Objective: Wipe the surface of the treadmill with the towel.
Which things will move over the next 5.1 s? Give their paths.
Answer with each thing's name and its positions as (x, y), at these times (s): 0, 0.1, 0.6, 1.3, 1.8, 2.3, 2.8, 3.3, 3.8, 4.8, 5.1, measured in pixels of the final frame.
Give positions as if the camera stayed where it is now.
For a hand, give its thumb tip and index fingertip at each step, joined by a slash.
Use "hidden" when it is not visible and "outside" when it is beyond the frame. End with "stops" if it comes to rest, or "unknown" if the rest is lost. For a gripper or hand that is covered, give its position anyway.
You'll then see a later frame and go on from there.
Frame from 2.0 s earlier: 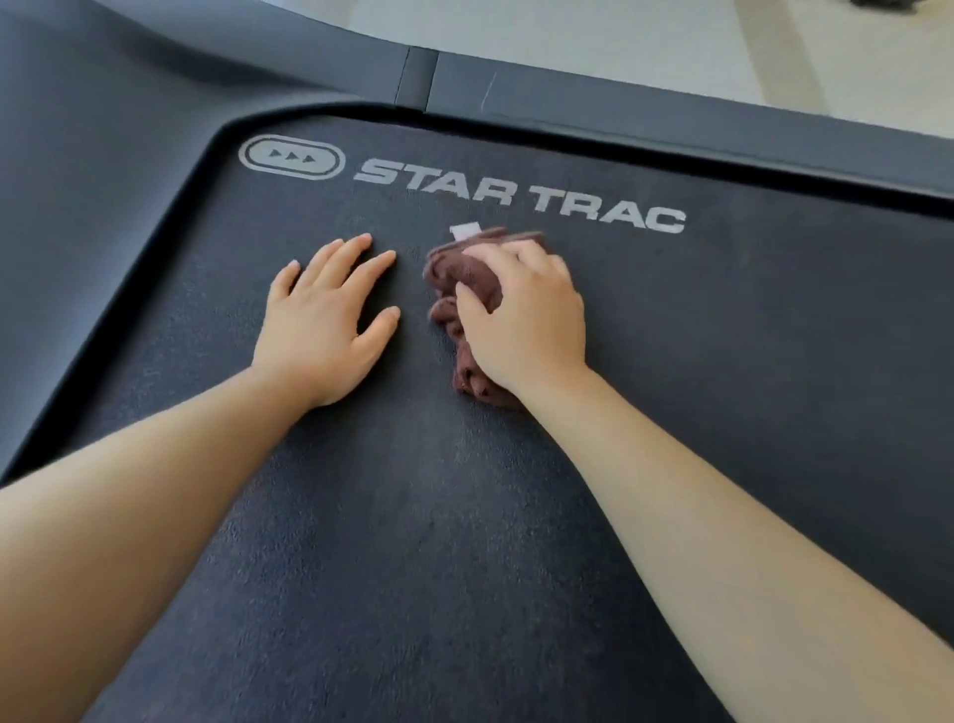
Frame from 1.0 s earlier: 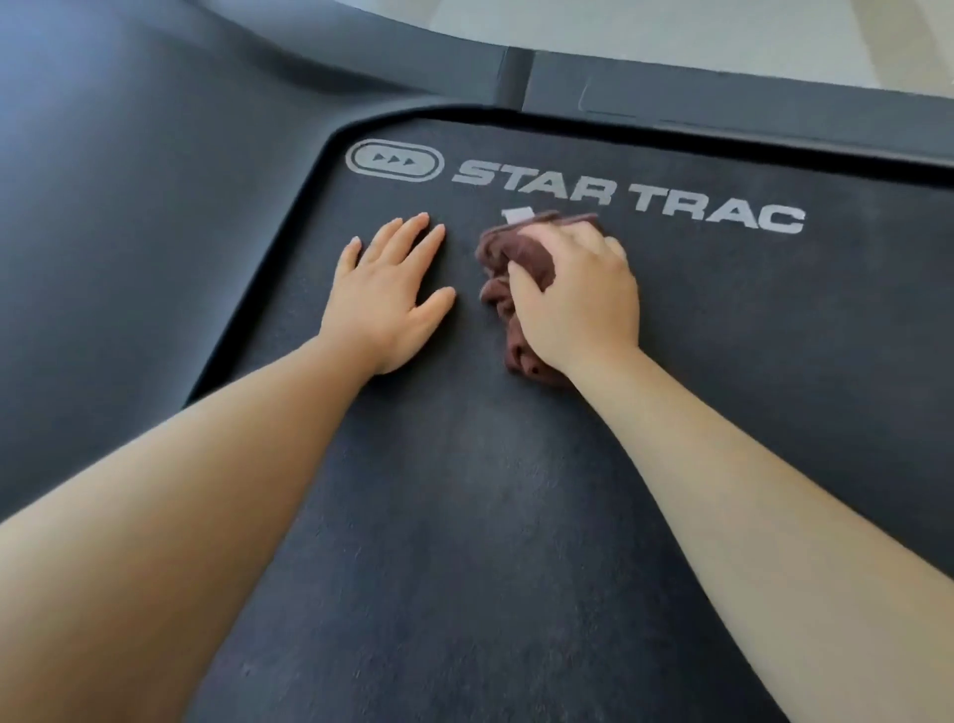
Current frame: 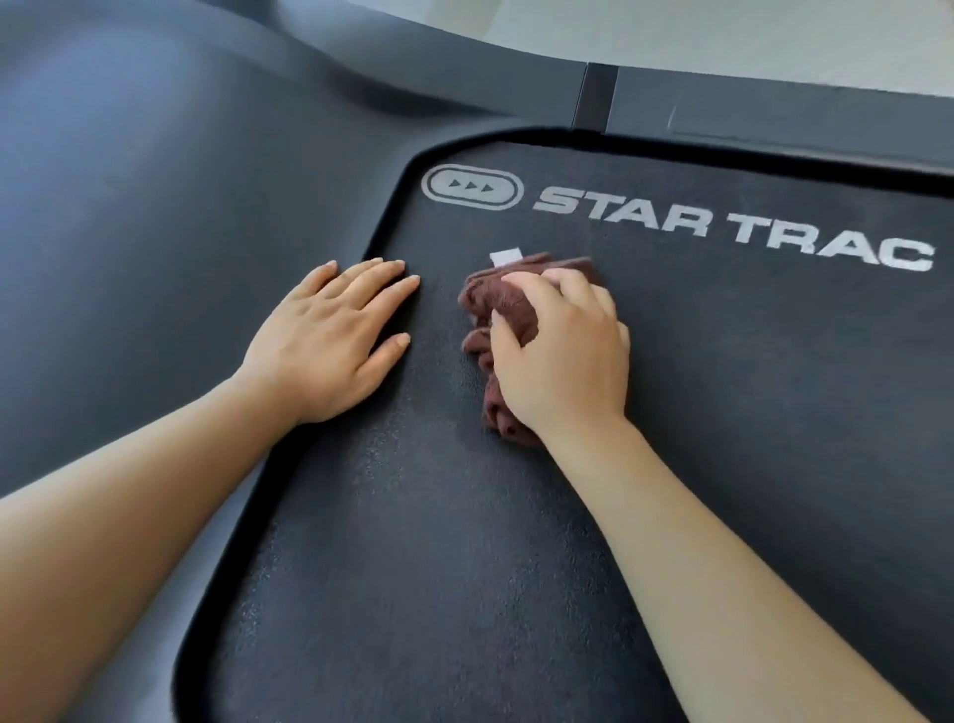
brown towel: (516, 343) (508, 312) (513, 231) (447, 305) (436, 249) (416, 527) (310, 580) outside outside outside outside
left hand: (405, 333)/(407, 276) (407, 332)/(409, 276) (405, 331)/(407, 275) (328, 308)/(333, 250) (324, 304)/(331, 245) (266, 439)/(280, 372) (150, 706)/(173, 579) (139, 667)/(173, 571) (384, 697)/(407, 600) (471, 716)/(476, 594) (476, 691)/(481, 590)
right hand: (499, 311)/(504, 274) (496, 272)/(501, 237) (500, 189)/(503, 162) (425, 267)/(426, 235) (418, 215)/(419, 183) (387, 501)/(384, 451) (276, 569)/(272, 518) (253, 713)/(253, 648) (514, 710)/(515, 647) outside/(668, 688) outside/(696, 719)

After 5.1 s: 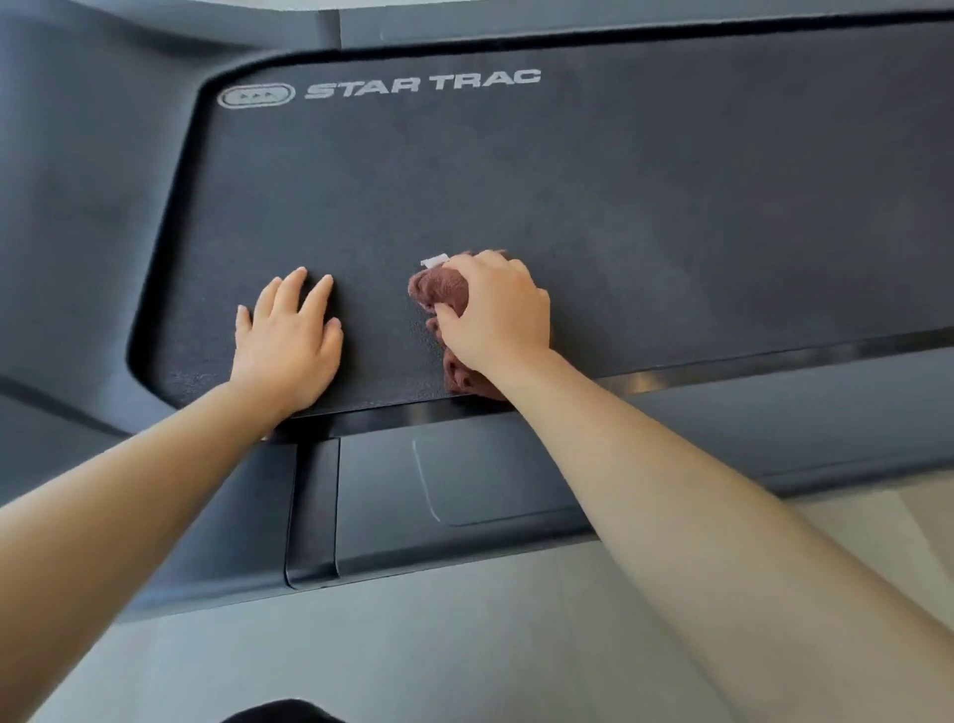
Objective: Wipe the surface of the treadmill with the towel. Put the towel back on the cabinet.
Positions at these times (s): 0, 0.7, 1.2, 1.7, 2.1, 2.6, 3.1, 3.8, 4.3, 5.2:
brown towel: (456, 322) outside hidden hidden hidden hidden hidden hidden hidden outside
left hand: (335, 320)/(325, 280) outside unknown
right hand: (436, 300)/(439, 265) outside unknown

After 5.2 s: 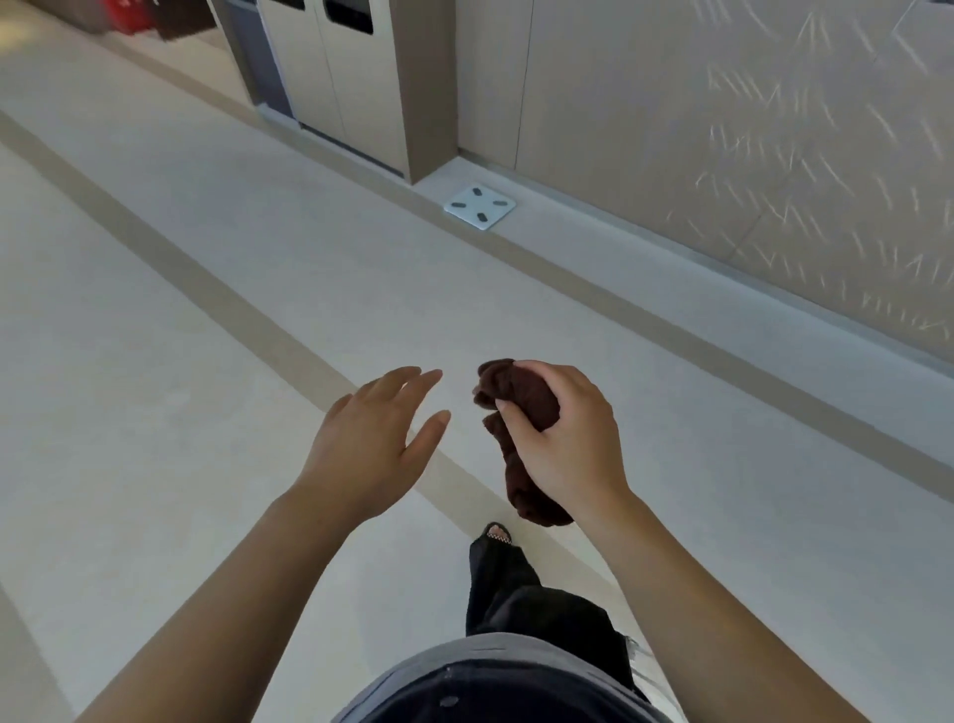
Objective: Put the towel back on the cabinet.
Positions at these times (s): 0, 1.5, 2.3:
brown towel: (522, 438) outside outside
left hand: (443, 412)/(437, 369) outside outside
right hand: (503, 400)/(511, 367) outside outside

